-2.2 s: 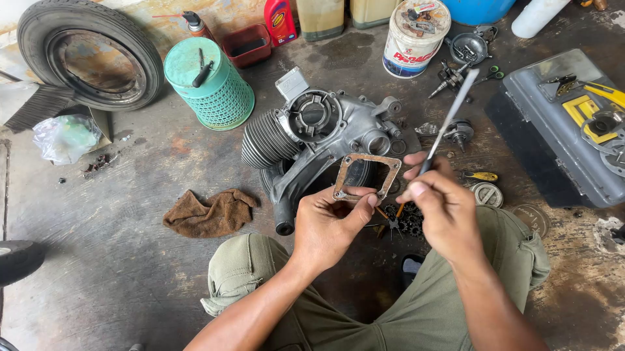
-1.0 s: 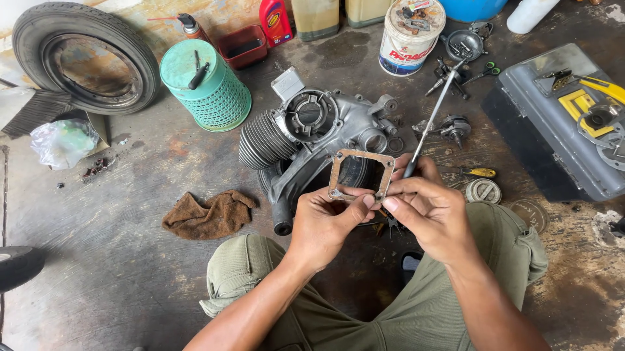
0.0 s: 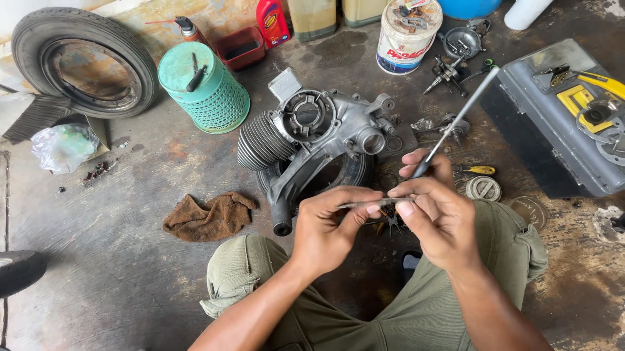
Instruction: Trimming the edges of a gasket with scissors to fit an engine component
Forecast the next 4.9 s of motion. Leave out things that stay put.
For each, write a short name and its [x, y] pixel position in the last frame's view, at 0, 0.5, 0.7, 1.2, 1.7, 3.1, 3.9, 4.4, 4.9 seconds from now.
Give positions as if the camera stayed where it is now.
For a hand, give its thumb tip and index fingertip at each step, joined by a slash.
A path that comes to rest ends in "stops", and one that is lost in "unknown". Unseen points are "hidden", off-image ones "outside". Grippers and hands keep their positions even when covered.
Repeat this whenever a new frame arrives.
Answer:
square brown and grey gasket: [377, 202] [373, 199] [372, 201] [367, 194] [369, 196] [358, 186] [351, 186] [352, 186] [362, 190]
black-handled scissors: [441, 141] [462, 144] [469, 148] [476, 147] [484, 166] [433, 146] [420, 143] stops
left hand: [377, 206]/[380, 198] [369, 199]/[374, 191] [382, 210]/[360, 166] [355, 228]/[381, 231] [364, 225]/[378, 230] [375, 210]/[373, 202] [371, 201]/[368, 199] [374, 200]/[370, 197] [364, 196]/[363, 176]
right hand: [400, 204]/[393, 195] [394, 209]/[398, 194] [397, 203]/[401, 195] [402, 211]/[405, 188] [396, 208]/[397, 208] [390, 201]/[390, 201] [383, 195]/[384, 203] [383, 195]/[385, 203] [390, 193]/[389, 198]

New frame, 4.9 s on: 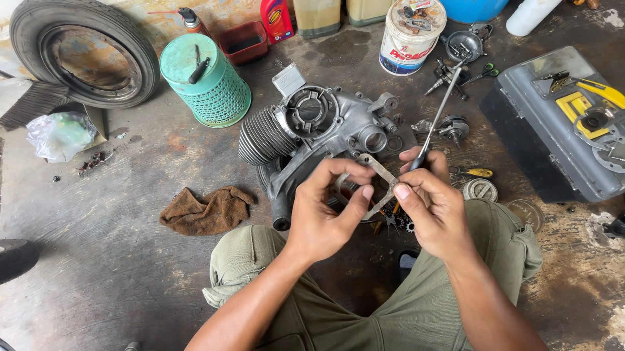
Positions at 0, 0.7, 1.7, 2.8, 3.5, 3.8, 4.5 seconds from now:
square brown and grey gasket: [369, 185] [387, 195] [380, 183] [388, 178] [386, 188] [385, 188] [386, 203]
black-handled scissors: [428, 140] [439, 137] [445, 132] [462, 126] [474, 134] [474, 136] [447, 134]
left hand: [372, 191]/[371, 170] [375, 193]/[391, 190] [337, 177]/[358, 162] [370, 188]/[373, 182] [376, 198]/[381, 193] [382, 199]/[385, 196] [347, 178]/[347, 197]
right hand: [397, 189]/[395, 194] [401, 193]/[405, 189] [411, 179]/[412, 178] [427, 172]/[417, 168] [405, 192]/[404, 184] [402, 193]/[402, 189] [410, 191]/[410, 188]

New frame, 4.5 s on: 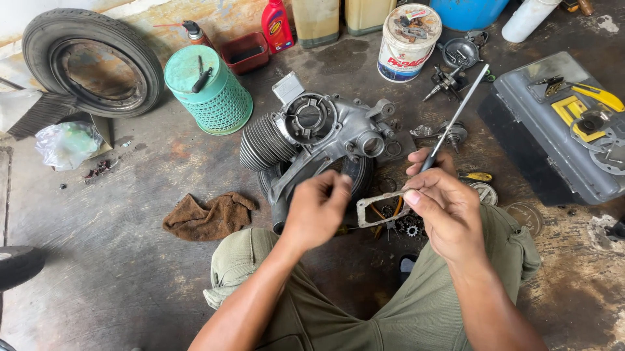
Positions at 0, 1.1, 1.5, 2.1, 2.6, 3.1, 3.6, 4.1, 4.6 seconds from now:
square brown and grey gasket: [384, 207] [365, 206] [366, 198] [353, 197] [357, 200] [353, 195] [367, 190] [370, 194] [359, 204]
black-handled scissors: [441, 139] [414, 151] [426, 152] [399, 166] [386, 211] [387, 204] [425, 164] [420, 163] [414, 167]
left hand: [346, 183]/[346, 202] [357, 182]/[355, 188] [372, 191]/[370, 188] [357, 197]/[357, 187] [361, 196]/[361, 192] [364, 194]/[360, 189] [384, 206]/[383, 212] [392, 230]/[371, 183] [368, 185]/[366, 190]
right hand: [407, 195]/[407, 192] [396, 204]/[390, 197] [398, 198]/[391, 196] [416, 204]/[413, 159] [402, 256]/[383, 218] [396, 246]/[379, 218] [404, 213]/[405, 178] [393, 204]/[406, 171] [389, 199]/[396, 174]

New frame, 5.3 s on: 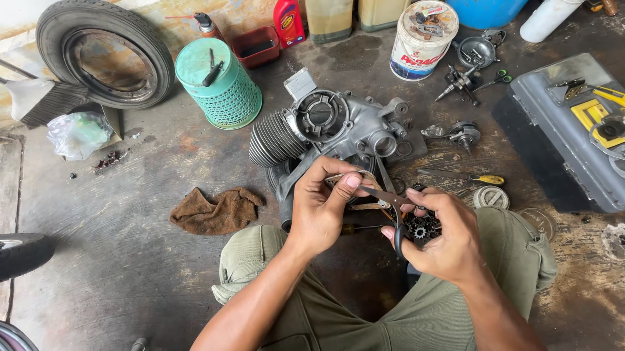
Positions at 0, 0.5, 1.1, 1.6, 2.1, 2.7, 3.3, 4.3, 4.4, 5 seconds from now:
square brown and grey gasket: [357, 189] [358, 190] [358, 190] [358, 190] [359, 190] [361, 191] [367, 202] [366, 210] stops
black-handled scissors: [395, 200] [394, 199] [394, 200] [394, 199] [396, 198] [398, 197] [424, 181] [396, 204] stops
left hand: [357, 176]/[357, 174] [353, 172]/[354, 173] [353, 174]/[355, 173] [354, 176]/[356, 176] [352, 174]/[355, 175] [358, 175]/[359, 177] [369, 178]/[368, 183] [376, 187]/[374, 194] stops
right hand: [389, 228]/[408, 194] [390, 222]/[407, 192] [397, 221]/[411, 197] [399, 219]/[412, 198] [401, 215]/[412, 197] [399, 220]/[411, 198] [403, 224]/[409, 182] [400, 243]/[397, 218] [398, 241]/[396, 217] [392, 239]/[393, 216]

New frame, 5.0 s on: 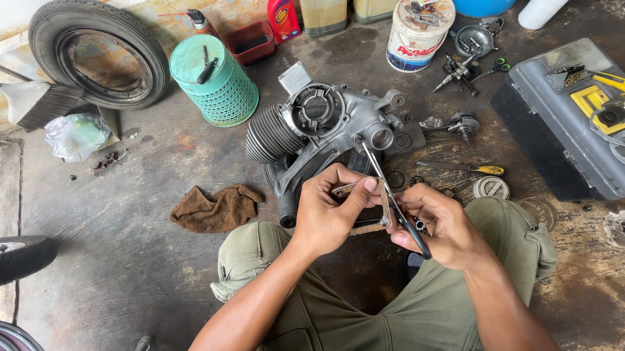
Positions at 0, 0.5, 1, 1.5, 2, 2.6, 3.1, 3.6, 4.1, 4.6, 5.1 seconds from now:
black-handled scissors: [393, 199] [396, 199] [396, 199] [397, 201] [400, 204] stops
left hand: [375, 183]/[374, 190] [376, 186]/[374, 191] [377, 189]/[375, 192] [377, 191]/[376, 192] [379, 195]/[379, 193] [377, 203]/[374, 199] [378, 203]/[373, 203] [377, 202]/[370, 202] [377, 202]/[369, 201] [365, 196]/[369, 202] [365, 194]/[370, 199]
right hand: [391, 234]/[391, 212] [402, 238]/[397, 214] [407, 244]/[402, 222] [413, 241]/[407, 218] [417, 249]/[412, 227] [427, 251]/[414, 225] stops

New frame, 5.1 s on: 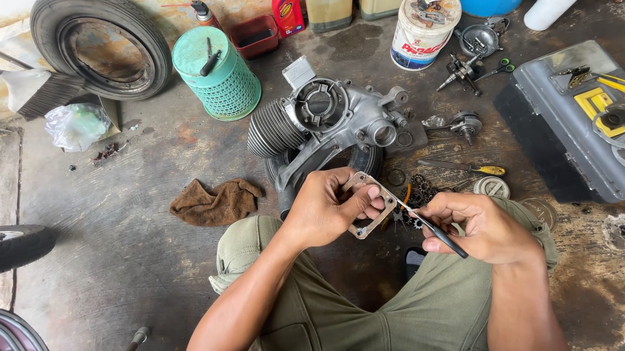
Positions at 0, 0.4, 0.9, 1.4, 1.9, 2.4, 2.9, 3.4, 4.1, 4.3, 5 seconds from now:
square brown and grey gasket: [368, 205] [374, 208] [377, 213] [376, 216] [376, 216] [379, 218] [380, 219] stops
left hand: [371, 192]/[375, 197] [378, 198]/[381, 202] [382, 202]/[386, 207] [382, 205]/[386, 211] [382, 203]/[384, 210] [385, 208]/[387, 215] [387, 207]/[389, 215] [389, 209]/[390, 214] [378, 192]/[376, 194] stops

